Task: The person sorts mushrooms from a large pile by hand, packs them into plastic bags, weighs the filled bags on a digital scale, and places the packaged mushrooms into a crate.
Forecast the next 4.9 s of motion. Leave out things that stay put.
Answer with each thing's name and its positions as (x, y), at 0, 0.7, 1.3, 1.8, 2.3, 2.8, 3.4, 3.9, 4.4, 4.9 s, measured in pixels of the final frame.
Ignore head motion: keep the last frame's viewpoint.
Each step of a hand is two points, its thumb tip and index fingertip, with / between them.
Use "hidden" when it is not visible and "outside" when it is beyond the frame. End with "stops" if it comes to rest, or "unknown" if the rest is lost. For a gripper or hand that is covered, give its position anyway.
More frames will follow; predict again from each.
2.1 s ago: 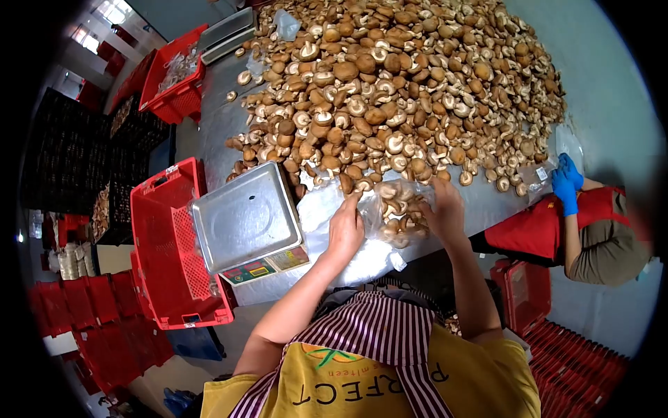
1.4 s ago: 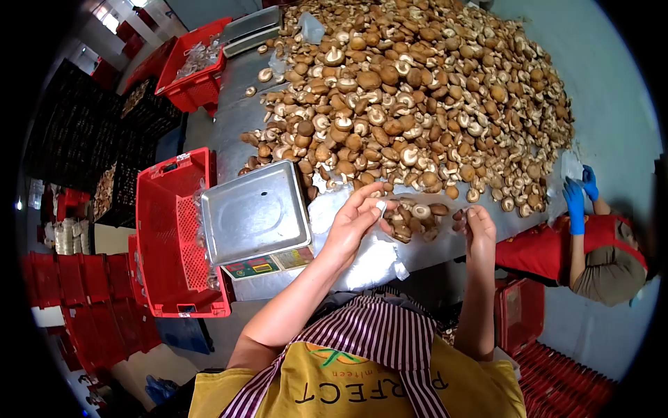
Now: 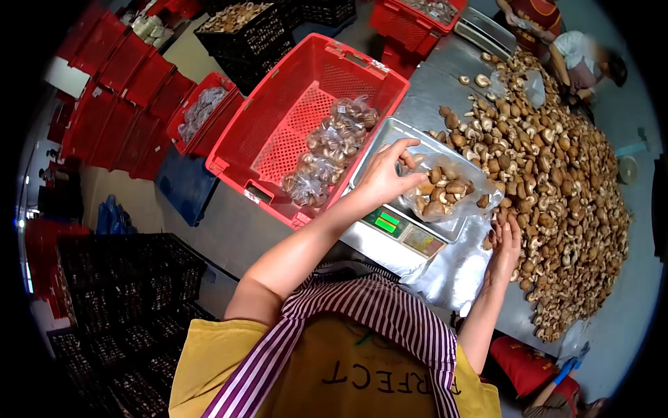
clear plastic bag of mushrooms: (443, 191) (440, 191) (426, 191) (427, 192) (424, 184) (424, 195) (413, 191) (294, 147) (278, 168) (278, 168)
left hand: (422, 178)/(417, 145) (427, 174)/(410, 167) (452, 165)/(452, 171) (422, 162)/(419, 160) (422, 149)/(421, 150) (451, 173)/(448, 177) (415, 187)/(429, 168) (281, 126)/(286, 121) (359, 149)/(362, 146) (442, 296)/(447, 292)
right hand: (509, 224)/(508, 215) (498, 201)/(498, 202) (480, 187)/(472, 184) (445, 195)/(449, 186) (431, 197)/(438, 185) (450, 169)/(453, 158) (415, 183)/(414, 177) (470, 225)/(471, 216) (456, 277)/(460, 275) (501, 264)/(498, 264)

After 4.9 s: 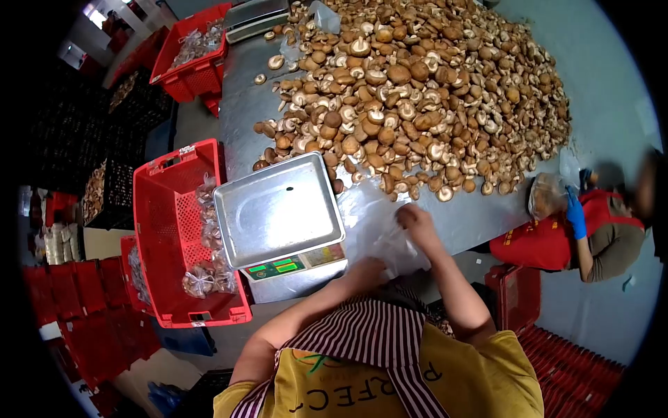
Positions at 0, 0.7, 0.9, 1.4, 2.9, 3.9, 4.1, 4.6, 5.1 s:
clear plastic bag: (391, 238) (437, 212) (440, 217) (452, 222) (464, 239) (447, 250) (449, 250) (449, 250) (452, 256)
brown shiitake mushroom: hidden hidden hidden hidden hidden (467, 136) (466, 138) (510, 177) (486, 167)
left hand: (383, 278)/(387, 270) (423, 212)/(414, 208) (429, 220)/(421, 212) (449, 229)/(444, 222) (411, 236)/(420, 236) (425, 258)/(428, 255) (435, 264)/(436, 258) (435, 266)/(435, 260) (440, 258)/(441, 255)
right hand: (403, 215)/(402, 216) (445, 206)/(437, 206) (462, 201)/(454, 202) (457, 214)/(456, 218) (503, 222)/(495, 224) (461, 144)/(464, 140) (461, 143)/(464, 141) (514, 168)/(505, 163) (486, 170)/(492, 162)

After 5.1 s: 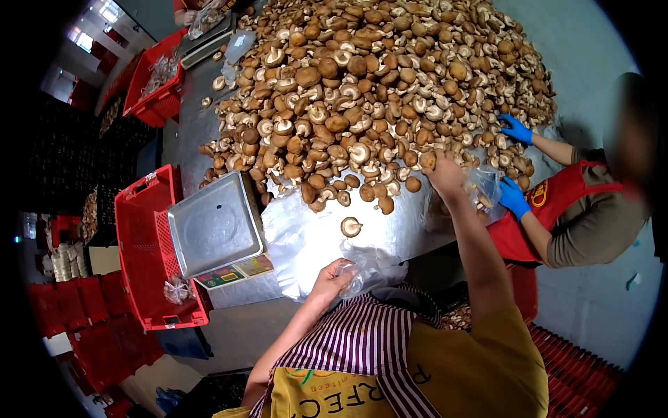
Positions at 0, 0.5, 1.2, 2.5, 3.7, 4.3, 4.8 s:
clear plastic bag: (371, 270) (371, 271) (369, 276) (387, 278) (375, 268) (388, 254) (384, 252)
brown shiitake mushroom: (428, 161) (412, 159) hidden hidden hidden hidden hidden
left hand: (354, 273)/(357, 269) (354, 274)/(358, 270) (350, 276)/(355, 270) (372, 275)/(376, 272) (323, 273)/(336, 280) (345, 249)/(357, 244) (342, 248)/(354, 245)
right hand: (428, 165)/(437, 154) (416, 174)/(424, 155) (409, 172)/(409, 164) (417, 284)/(431, 257) (427, 235)/(421, 234) (439, 232)/(431, 233) (394, 159)/(394, 156)

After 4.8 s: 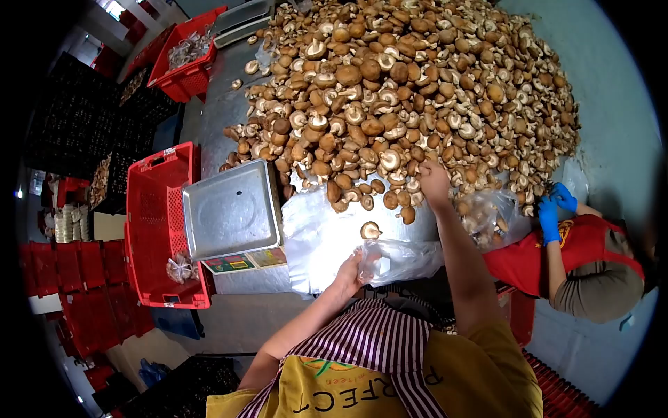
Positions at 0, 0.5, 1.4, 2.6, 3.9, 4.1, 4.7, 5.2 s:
clear plastic bag: (400, 261) (398, 269) (399, 278) (402, 256) (372, 201) (369, 195) (364, 190) (367, 196)
brown shiitake mushroom: (425, 169) (430, 182) hidden hidden hidden hidden hidden hidden
left hand: (360, 252)/(371, 250) (364, 253)/(373, 250) (365, 259)/(376, 256) (362, 256)/(375, 253) (329, 165)/(339, 171) (326, 165)/(337, 172) (334, 160)/(343, 169) (358, 186)/(356, 184)
right hand: (422, 170)/(423, 167) (440, 174)/(421, 172) (458, 254)/(459, 267) (447, 239)/(442, 235) (396, 158)/(395, 162) (390, 153)/(389, 157) (373, 148)/(376, 150) (377, 171)/(377, 165)

